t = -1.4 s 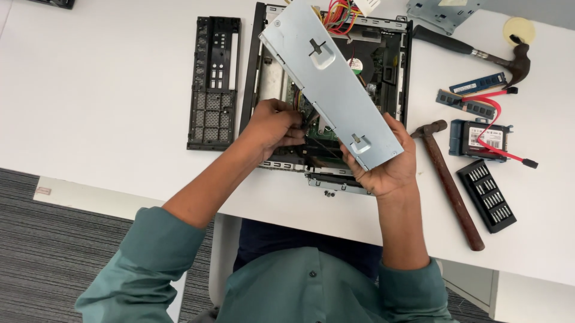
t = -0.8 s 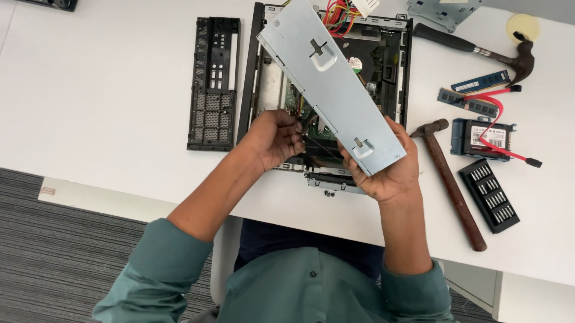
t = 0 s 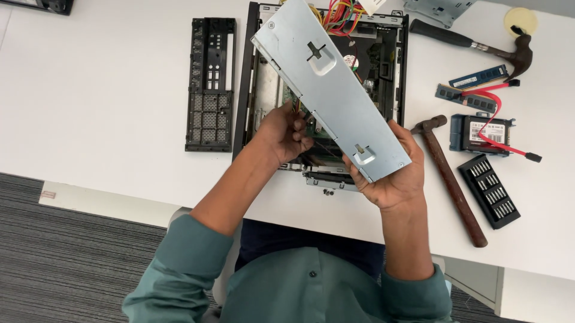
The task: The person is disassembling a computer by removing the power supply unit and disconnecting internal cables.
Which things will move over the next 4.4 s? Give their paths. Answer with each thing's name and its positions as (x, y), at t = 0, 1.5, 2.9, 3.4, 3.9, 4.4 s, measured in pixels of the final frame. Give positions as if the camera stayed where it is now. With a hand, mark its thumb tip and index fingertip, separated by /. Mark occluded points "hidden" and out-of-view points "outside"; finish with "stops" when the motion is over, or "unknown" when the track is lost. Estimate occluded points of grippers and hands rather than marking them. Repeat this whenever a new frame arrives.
silver power supply unit with cables: (331, 89) (343, 85) (347, 90) (350, 88) (347, 91) (359, 95)
left hand: (288, 102)/(298, 114) (290, 122)/(292, 130) (297, 102)/(290, 102) (300, 111)/(292, 104) (310, 121)/(305, 121) (277, 101)/(280, 75)
right hand: (395, 124)/(357, 126) (411, 121)/(370, 117) (421, 123)/(376, 116) (422, 121)/(377, 115) (422, 123)/(373, 116) (450, 133)/(420, 108)

